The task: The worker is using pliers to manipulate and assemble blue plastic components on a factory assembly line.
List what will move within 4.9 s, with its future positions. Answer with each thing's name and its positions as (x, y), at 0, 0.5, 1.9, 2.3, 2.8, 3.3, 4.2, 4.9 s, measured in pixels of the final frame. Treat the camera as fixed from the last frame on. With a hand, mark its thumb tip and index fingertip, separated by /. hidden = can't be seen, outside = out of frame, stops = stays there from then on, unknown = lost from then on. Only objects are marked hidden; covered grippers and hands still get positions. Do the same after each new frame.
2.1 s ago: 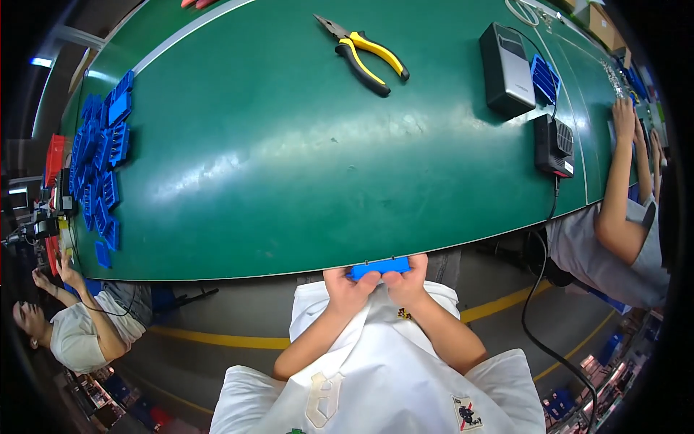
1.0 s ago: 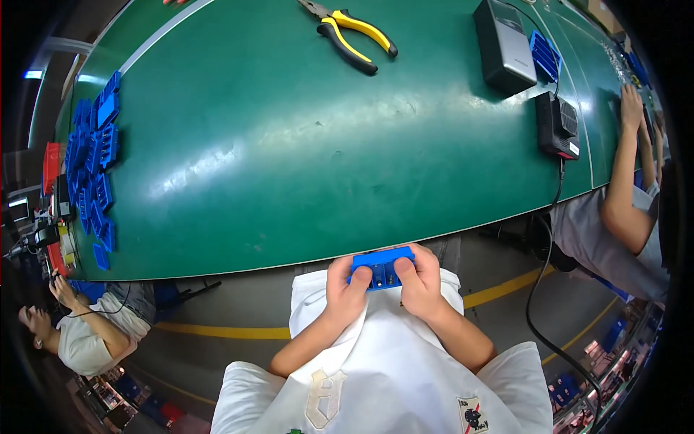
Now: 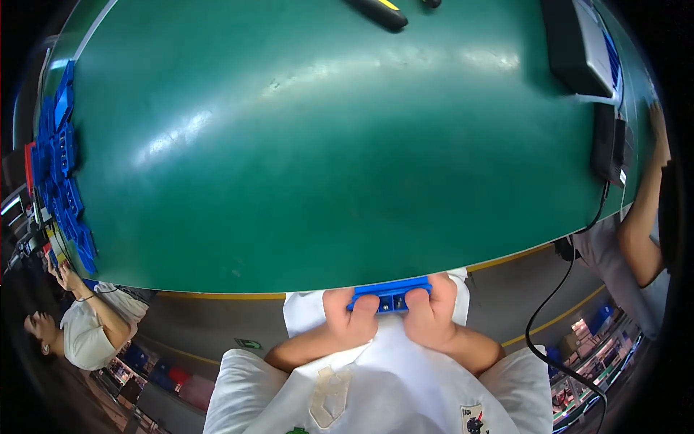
blue plastic battery holder: (390, 295) (391, 295) (384, 268) (385, 275) (404, 312) (405, 348) (378, 259) (377, 264)
left hand: (370, 308)/(374, 269) (374, 278)/(384, 265) (380, 292)/(361, 235) (380, 286)/(367, 240) (407, 333)/(413, 286) (406, 360)/(421, 328) (372, 273)/(344, 236) (367, 273)/(362, 236)
right hand: (401, 295)/(396, 267) (408, 275)/(392, 272) (382, 293)/(386, 239) (383, 305)/(387, 242) (421, 303)/(399, 291) (424, 343)/(399, 334) (392, 277)/(390, 224) (395, 278)/(378, 236)

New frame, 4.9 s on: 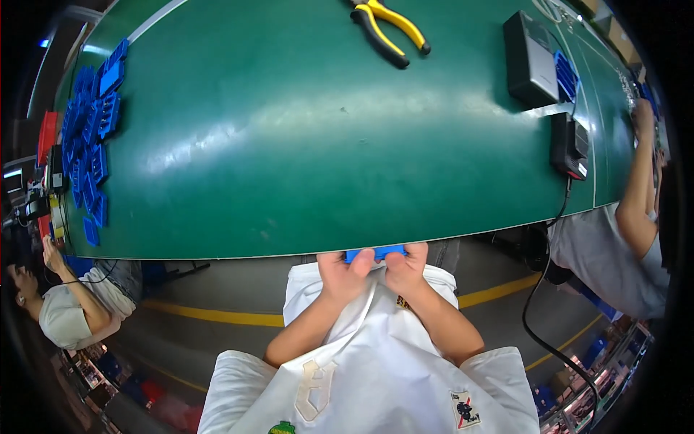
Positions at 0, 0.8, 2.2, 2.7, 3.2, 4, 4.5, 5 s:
blue plastic battery holder: (376, 254) (389, 261) (393, 279) (415, 271) (397, 261) (334, 291) (317, 285) (100, 229)
left hand: (369, 255)/(365, 231) (361, 263)/(381, 248) (365, 289)/(372, 287) (405, 264)/(404, 248) (401, 253)/(402, 239) (325, 279)/(306, 268) (291, 261)/(274, 255) (90, 243)/(95, 245)
right hand: (392, 266)/(377, 235) (390, 256)/(382, 251) (396, 282)/(393, 286) (422, 277)/(442, 253) (420, 229)/(405, 232) (359, 262)/(359, 247) (365, 272)/(367, 239) (422, 177)/(416, 179)

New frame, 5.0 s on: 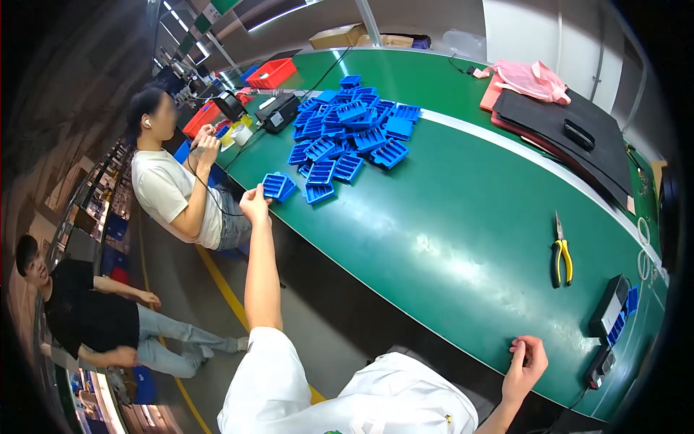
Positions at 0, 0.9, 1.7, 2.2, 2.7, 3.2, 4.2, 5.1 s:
blue plastic battery holder: (275, 186) (278, 148) hidden hidden hidden hidden hidden hidden
blue plastic battery holder: (631, 301) (631, 301) (631, 301) (629, 299) (624, 252) (508, 190) (507, 194) (481, 167)
yellow and black needle-nose pliers: (562, 252) (562, 252) (548, 219) (543, 216) (545, 225) (546, 236) (533, 243) (539, 248)
left hand: (259, 184)/(259, 188) (284, 171)/(272, 157) (405, 186)/(411, 173) (627, 312)/(631, 286) (637, 243)/(635, 236) (511, 203)/(514, 178) (517, 203)/(518, 186) (486, 170)/(481, 155)
right hand: (523, 343)/(520, 343) (526, 338)/(523, 340) (537, 232)/(548, 229) (535, 230)/(541, 234) (553, 234)/(558, 226) (538, 246)/(535, 246) (526, 253)/(522, 259) (532, 255)/(529, 268)

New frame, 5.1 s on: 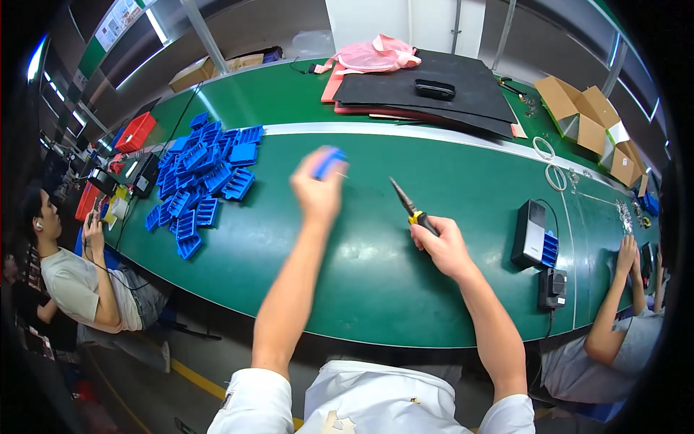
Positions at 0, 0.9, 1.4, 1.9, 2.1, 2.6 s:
blue plastic battery holder: (329, 164) (354, 196) (360, 196) (363, 190) (363, 185) (358, 195)
yellow and black needle-nose pliers: (418, 218) (396, 237) (399, 236) (399, 234) (408, 237) (389, 245)
left hand: (334, 165)/(325, 153) (364, 201)/(368, 179) (367, 200)/(368, 181) (372, 195)/(372, 176) (373, 189)/(368, 171) (372, 198)/(369, 176)
right hand: (414, 228)/(418, 240) (395, 249)/(396, 253) (396, 248)/(401, 255) (400, 245)/(403, 255) (405, 246)/(399, 250) (389, 260)/(385, 257)

